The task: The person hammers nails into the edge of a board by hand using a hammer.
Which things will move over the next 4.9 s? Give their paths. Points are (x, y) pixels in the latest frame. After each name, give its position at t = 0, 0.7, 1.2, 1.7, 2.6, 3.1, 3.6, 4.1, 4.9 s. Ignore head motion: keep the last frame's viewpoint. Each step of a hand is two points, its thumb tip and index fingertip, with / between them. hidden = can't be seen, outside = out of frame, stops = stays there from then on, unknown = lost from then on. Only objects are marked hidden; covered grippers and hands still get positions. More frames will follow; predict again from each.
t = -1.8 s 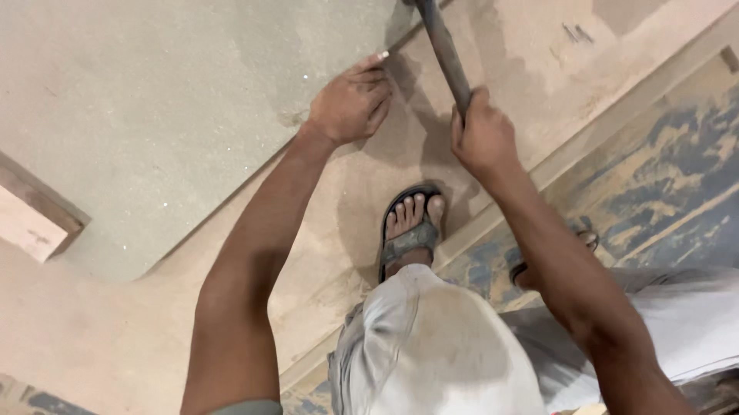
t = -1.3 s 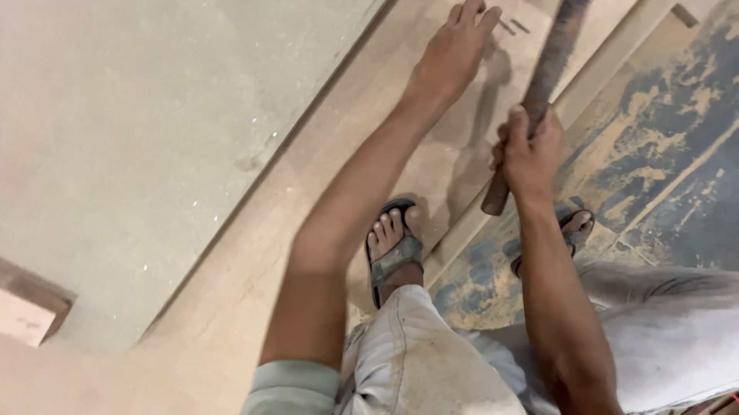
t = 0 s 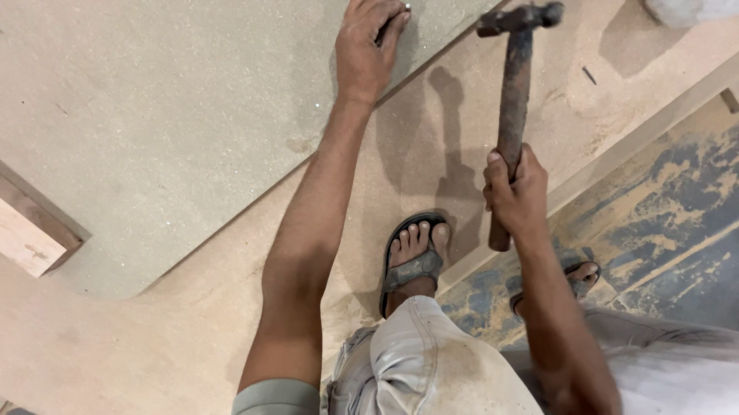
ball-peen hammer with wooden handle: (514, 104) (487, 26) (525, 20) (466, 59) (460, 56) (540, 32) (516, 76) (439, 59) (451, 65)
left hand: (406, 18)/(404, 9) (410, 24)/(406, 16) (406, 23)/(404, 11) (407, 25)/(402, 13) (365, 74)/(376, 51) (366, 75)/(376, 53) (377, 118)/(395, 96) (364, 140)/(387, 114) (362, 141)/(389, 114)
right hand: (492, 155)/(495, 161) (508, 105)/(532, 96) (514, 113)/(538, 100) (484, 118)/(505, 111) (470, 123)/(489, 113) (499, 118)/(516, 107) (488, 130)/(502, 118) (457, 113)/(478, 103) (463, 128)/(483, 118)

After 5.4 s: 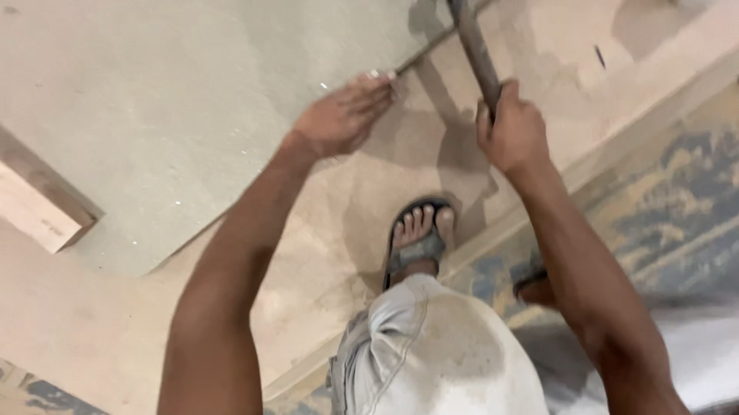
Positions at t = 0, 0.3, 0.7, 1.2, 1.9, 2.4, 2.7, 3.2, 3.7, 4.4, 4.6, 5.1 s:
ball-peen hammer with wooden handle: (478, 55) (603, 94) (658, 88) (582, 86) (584, 86) outside outside outside outside outside outside outside
steel nail: (599, 56) hidden hidden hidden hidden outside outside outside outside stops
left hand: (366, 120)/(389, 95) (474, 103)/(497, 82) (589, 61)/(602, 46) outside outside outside outside outside (487, 31)/outside (473, 52)/(491, 36) (471, 54)/(492, 37) (469, 52)/(490, 31)
right hand: (484, 111)/(505, 101) (560, 122)/(561, 133) (613, 101)/(608, 117) (549, 113)/(551, 125) (553, 112)/(552, 123) (636, 70)/(670, 40) (635, 38)/(667, 21) (605, 58)/(623, 56) (637, 40)/(660, 24) (671, 47)/(682, 52) (598, 35)/(622, 28) (683, 28)/(700, 15)

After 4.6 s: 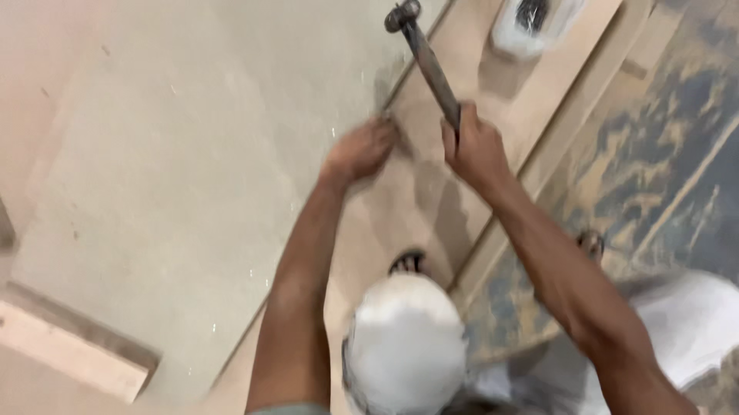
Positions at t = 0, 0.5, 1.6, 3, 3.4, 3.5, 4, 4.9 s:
ball-peen hammer with wooden handle: (433, 76) (515, 49) (456, 79) (485, 77) (479, 87) (476, 87) (472, 161) (469, 137)
left hand: (387, 151)/(397, 135) (385, 150)/(394, 131) (388, 154)/(398, 134) (551, 14)/(556, 6) (545, 23)/(550, 11) (545, 24)/(552, 12) (555, 1)/(551, 15) (384, 46)/(379, 41)
right hand: (446, 129)/(459, 119) (477, 123)/(484, 112) (461, 142)/(475, 129) (464, 149)/(473, 135) (456, 161)/(463, 146) (455, 163)/(460, 150) (451, 161)/(450, 165) (455, 153)/(454, 164)

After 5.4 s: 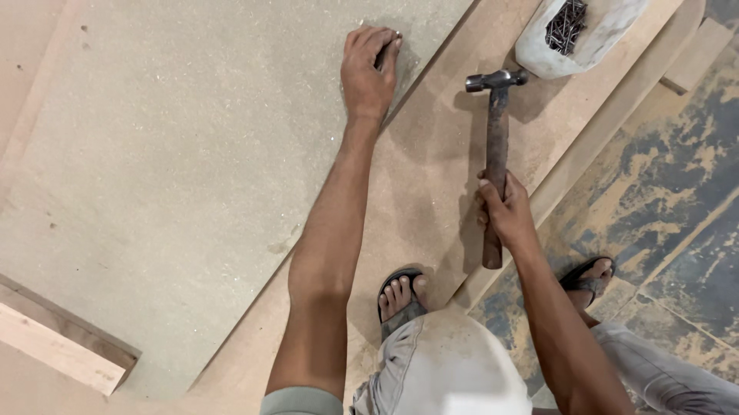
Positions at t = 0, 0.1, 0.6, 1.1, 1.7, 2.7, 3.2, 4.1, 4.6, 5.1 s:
ball-peen hammer with wooden handle: (495, 156) (496, 150) (466, 62) (443, 76) (518, 50) (635, 58) (442, 104) (469, 66) (441, 88) (478, 135)
steel nail: (397, 33) (397, 35) (396, 34) (396, 33) (396, 32) (394, 63) (394, 63) (394, 63) (394, 63) hidden
left hand: (396, 43)/(393, 35) (396, 43)/(393, 35) (398, 47)/(396, 35) (394, 45)/(390, 33) (395, 45)/(394, 38) (389, 146)/(402, 124) (390, 141)/(402, 119) (384, 143)/(396, 116) (384, 143)/(396, 119) (395, 134)/(408, 112)
right hand: (482, 180)/(479, 178) (483, 179)/(483, 175) (485, 126)/(500, 106) (463, 122)/(484, 114) (506, 114)/(530, 92) (514, 114)/(523, 109) (465, 115)/(479, 111) (466, 126)/(483, 111) (455, 127)/(472, 107) (465, 169)/(472, 172)

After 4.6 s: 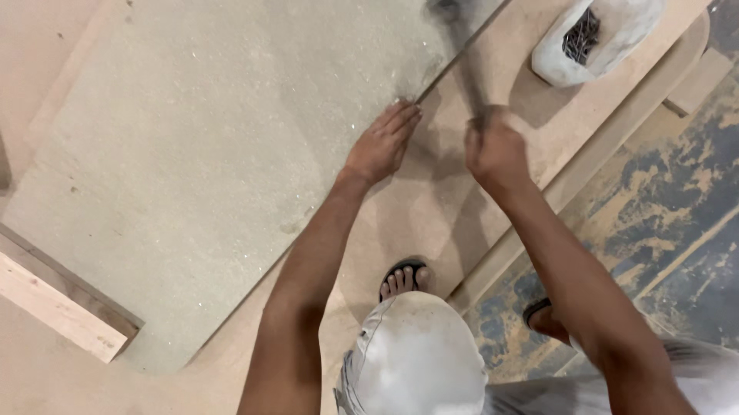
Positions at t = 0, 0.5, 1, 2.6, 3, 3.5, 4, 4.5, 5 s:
ball-peen hammer with wooden handle: (471, 75) (496, 129) (611, 153) outside outside outside outside outside (695, 31)
white plastic tub of nails: (595, 35) (595, 35) (648, 21) outside stops
steel nail: hidden hidden hidden (580, 47) (586, 18) (581, 0) outside outside outside
left hand: (403, 135)/(417, 113) (415, 126)/(430, 105) (584, 23)/(569, 28) (583, 45)/(582, 38) (593, 14)/(592, 7) outside outside outside outside
right hand: (475, 120)/(492, 103) (478, 165)/(484, 169) (552, 184)/(551, 194) outside outside outside outside (726, 7)/(696, 8) (639, 94)/(631, 101)

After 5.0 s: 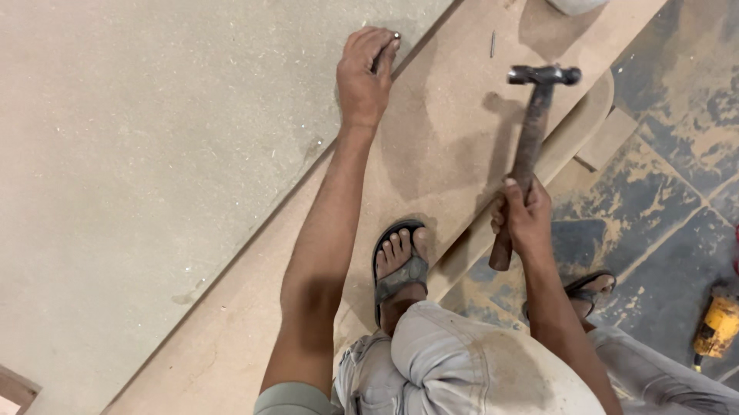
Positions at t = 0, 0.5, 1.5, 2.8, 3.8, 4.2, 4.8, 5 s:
ball-peen hammer with wooden handle: (528, 150) (497, 76) (491, 83) (543, 107) (460, 74) (458, 89) (430, 66) (508, 114)
steel nail: (396, 36) (400, 39) (400, 42) (400, 51) hidden hidden hidden hidden
left hand: (397, 44)/(392, 35) (401, 47)/(397, 36) (397, 52)/(395, 41) (366, 137)/(380, 109) (365, 141)/(375, 111) (368, 145)/(377, 115) (365, 135)/(376, 106) (363, 138)/(376, 108)
right hand: (509, 180)/(504, 184) (493, 138)/(512, 114) (475, 139)/(496, 119) (490, 149)/(513, 129) (463, 133)/(478, 113) (454, 151)/(471, 138) (442, 129)/(457, 119) (460, 138)/(471, 132)

